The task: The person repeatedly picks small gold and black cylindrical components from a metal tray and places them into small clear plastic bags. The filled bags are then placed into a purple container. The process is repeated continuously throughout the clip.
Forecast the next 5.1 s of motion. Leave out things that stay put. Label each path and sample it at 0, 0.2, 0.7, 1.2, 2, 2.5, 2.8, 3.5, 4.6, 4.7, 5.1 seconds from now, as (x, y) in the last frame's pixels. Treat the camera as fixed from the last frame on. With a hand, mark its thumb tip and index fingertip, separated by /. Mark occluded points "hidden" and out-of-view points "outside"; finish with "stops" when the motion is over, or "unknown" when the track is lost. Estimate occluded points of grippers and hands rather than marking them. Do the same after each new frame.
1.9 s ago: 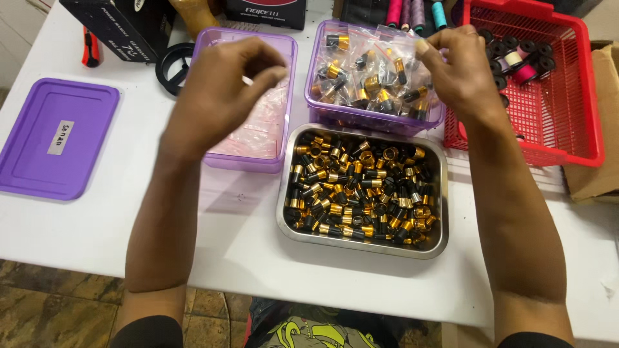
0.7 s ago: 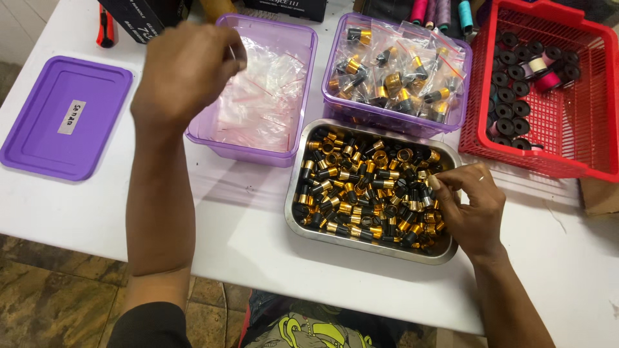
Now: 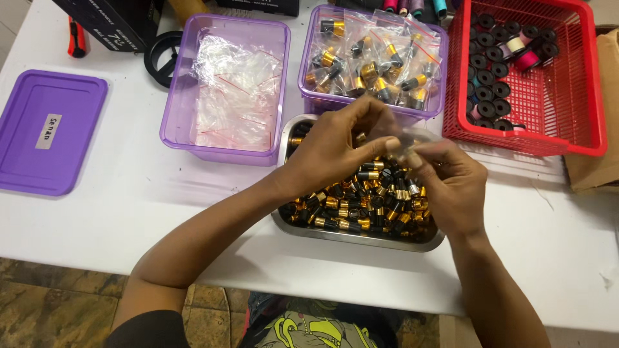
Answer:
small clear zip bag: (391, 133) (386, 164) (372, 167) (368, 172) (372, 155) (361, 127) (357, 112) (359, 122) (380, 165) stops
gold and black cylindrical component: hidden hidden hidden hidden hidden hidden (378, 158) (386, 166) (372, 170) (375, 166) (372, 172)
left hand: (399, 145)/(390, 129) (394, 168)/(394, 151) (391, 145)/(392, 140) (391, 153)/(390, 150) (381, 153)/(383, 122) (368, 125)/(358, 93) (365, 120)/(353, 87) (373, 129)/(365, 93) (392, 176)/(409, 152) (394, 174)/(410, 144) (390, 153)/(390, 147)
right hand: (409, 156)/(408, 153) (385, 171)/(385, 160) (397, 159)/(402, 148) (390, 169)/(390, 163) (391, 146)/(386, 132) (350, 181)/(348, 168) (373, 169)/(375, 151) (395, 167)/(385, 169) (384, 167)/(384, 161) (388, 163)/(390, 157) (402, 156)/(406, 145)

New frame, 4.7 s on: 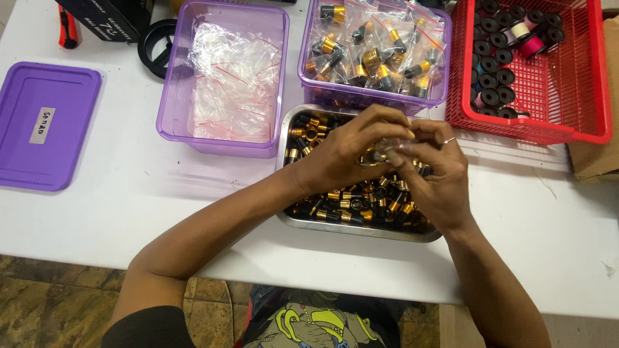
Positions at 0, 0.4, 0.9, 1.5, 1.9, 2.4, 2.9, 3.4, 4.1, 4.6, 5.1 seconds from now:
left hand: (397, 164)/(414, 133) (393, 142)/(393, 136) (390, 139)/(387, 137) (390, 136)/(389, 138) (393, 144)/(394, 143) (392, 142)/(393, 142) (393, 143)/(394, 144) (394, 141)/(395, 138) (398, 149)/(398, 140) (395, 144)/(393, 146) (389, 134)/(386, 139)
right hand: (391, 152)/(393, 147) (405, 146)/(408, 134) (397, 142)/(398, 148) (401, 142)/(400, 142) (404, 141)/(401, 147) (399, 145)/(397, 149) (397, 146)/(395, 150) (403, 143)/(400, 146) (402, 144)/(399, 147) (404, 146)/(400, 149) (413, 140)/(409, 147)

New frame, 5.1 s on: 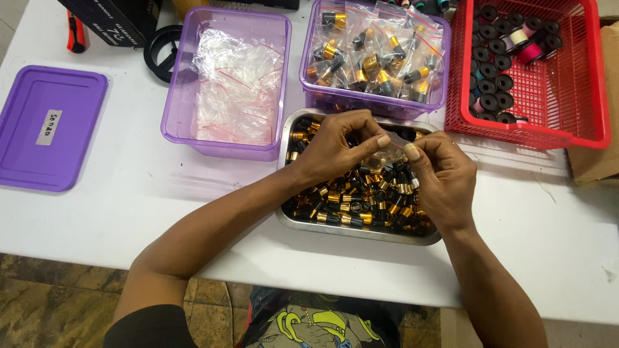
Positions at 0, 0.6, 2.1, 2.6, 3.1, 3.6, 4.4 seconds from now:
small clear zip bag: (385, 155) (382, 158) (355, 26) stops
gold and black cylindrical component: (374, 162) (375, 164) (350, 35) stops
small clear zip bag: hidden hidden hidden (223, 58) (223, 26) (229, 10) (372, 133)
left hand: (388, 138)/(385, 143) (392, 146)/(390, 147) (227, 108)/(216, 91) (220, 75)/(206, 76) (212, 41)/(213, 65) (220, 20)/(218, 26) (380, 147)/(373, 126)
right hand: (412, 144)/(408, 151) (397, 153)/(397, 157) (391, 53)/(400, 42) (383, 111)/(386, 95) (371, 131)/(373, 110) (372, 134)/(373, 112) (378, 144)/(388, 127)

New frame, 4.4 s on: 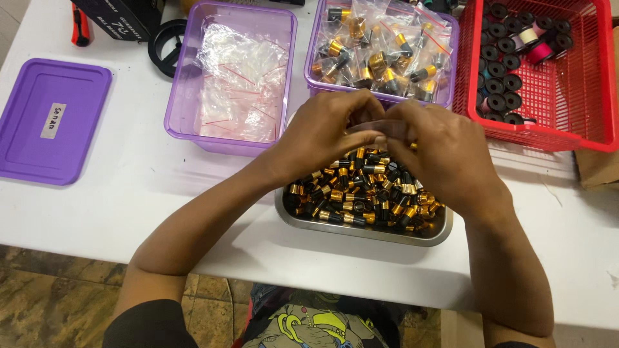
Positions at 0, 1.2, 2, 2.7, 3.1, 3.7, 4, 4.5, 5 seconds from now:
small clear zip bag: (377, 131) (377, 145) (384, 169) (349, 105) (350, 108) (345, 108) (338, 123) (342, 135) (378, 148)
gold and black cylindrical component: hidden hidden hidden hidden hidden hidden hidden (410, 115) (425, 111)
left hand: (385, 146)/(378, 125) (388, 121)/(406, 97) (394, 157)/(382, 147) (361, 96)/(348, 93) (362, 105)/(348, 101) (361, 104)/(340, 102) (366, 116)/(350, 109) (370, 120)/(357, 106) (387, 151)/(384, 141)
right hand: (383, 143)/(394, 126) (402, 150)/(404, 127) (393, 160)/(398, 143) (310, 215)/(304, 210) (344, 203)/(334, 182) (363, 195)/(344, 173) (361, 199)/(365, 182) (411, 125)/(401, 103) (421, 122)/(437, 88)

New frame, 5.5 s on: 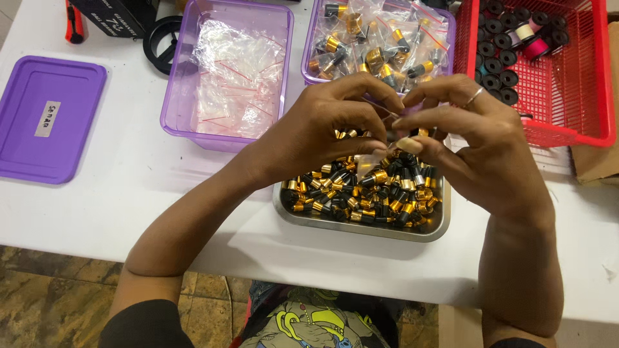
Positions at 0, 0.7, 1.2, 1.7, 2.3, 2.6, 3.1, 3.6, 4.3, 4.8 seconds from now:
small clear zip bag: (375, 143) (384, 137) (383, 126) (380, 128) (380, 129) (381, 131) (379, 134) (381, 143) (391, 155) (389, 49)
gold and black cylindrical component: (402, 132) (367, 150) (369, 139) (368, 139) (372, 140) (372, 141) (373, 143) (374, 149) (387, 169) (381, 69)
left hand: (391, 152)/(387, 141) (384, 139)/(380, 127) (381, 121)/(369, 113) (385, 124)/(374, 118) (384, 122)/(380, 118) (386, 125)/(383, 119) (388, 122)/(380, 120) (388, 136)/(378, 129) (378, 140)/(373, 140) (318, 55)/(323, 45)
right hand: (404, 141)/(397, 125) (400, 150)/(403, 112) (406, 122)/(414, 119) (395, 129)/(403, 121) (397, 127)/(400, 121) (393, 127)/(399, 125) (395, 126)/(396, 122) (387, 141)/(393, 129) (407, 149)/(416, 154) (389, 50)/outside

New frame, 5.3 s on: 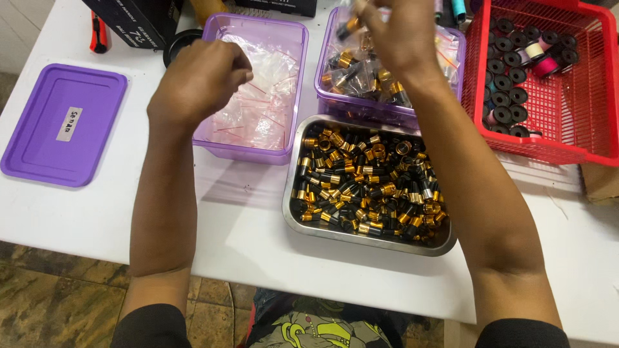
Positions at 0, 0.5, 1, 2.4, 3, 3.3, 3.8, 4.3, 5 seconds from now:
small clear zip bag: (354, 21) (341, 41) (346, 44) stops
gold and black cylindrical component: (348, 27) (334, 48) (341, 49) stops
small clear zip bag: hidden hidden hidden (390, 137) (381, 146) (385, 144) (384, 173) (372, 137) (373, 141)
left hand: (246, 77)/(245, 78) (225, 84)/(237, 79) (241, 71)/(240, 41) (396, 138)/(393, 100) (397, 127)/(399, 126) (393, 128)/(409, 107) (395, 138)/(382, 147) (380, 119)/(365, 115) (380, 128)/(370, 120)
right hand: (352, 8)/outside (330, 35)/(343, 22) (399, 127)/(399, 103) (400, 144)/(406, 111) (396, 148)/(407, 135) (398, 152)/(402, 143) (390, 150)/(407, 143) (418, 156)/(420, 124) (402, 190)/(378, 162)

